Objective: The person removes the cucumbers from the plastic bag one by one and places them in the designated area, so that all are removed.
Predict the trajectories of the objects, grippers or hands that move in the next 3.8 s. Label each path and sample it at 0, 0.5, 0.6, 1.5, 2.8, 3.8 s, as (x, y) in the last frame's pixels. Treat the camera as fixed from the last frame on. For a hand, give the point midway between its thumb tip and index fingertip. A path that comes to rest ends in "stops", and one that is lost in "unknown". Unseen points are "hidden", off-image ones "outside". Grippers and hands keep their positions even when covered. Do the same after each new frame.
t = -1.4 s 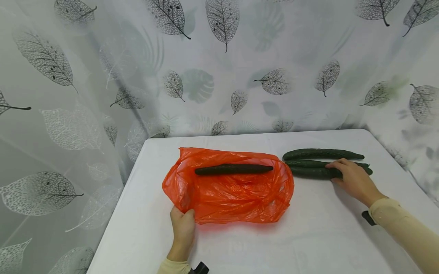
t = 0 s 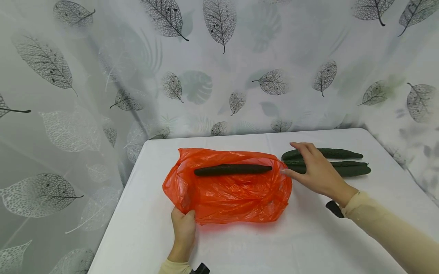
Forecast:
right hand: (289, 158) (252, 172) (245, 175) (225, 174) (235, 171) (238, 177)

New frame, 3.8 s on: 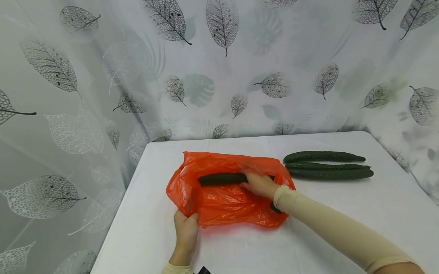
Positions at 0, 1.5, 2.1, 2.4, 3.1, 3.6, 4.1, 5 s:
red plastic bag: (230, 193) (230, 202) (233, 211) (232, 212) (228, 205) (220, 204) (215, 202) (214, 202)
dark green cucumber: (235, 178) (231, 192) (227, 202) (224, 200) (257, 136) (280, 129) (302, 153) (322, 185)
left hand: (197, 205) (191, 202) (189, 195) (186, 196) (173, 198) (160, 199) stops
right hand: (240, 179) (239, 192) (240, 202) (237, 202) (257, 154) (285, 141) (316, 159) (338, 186)

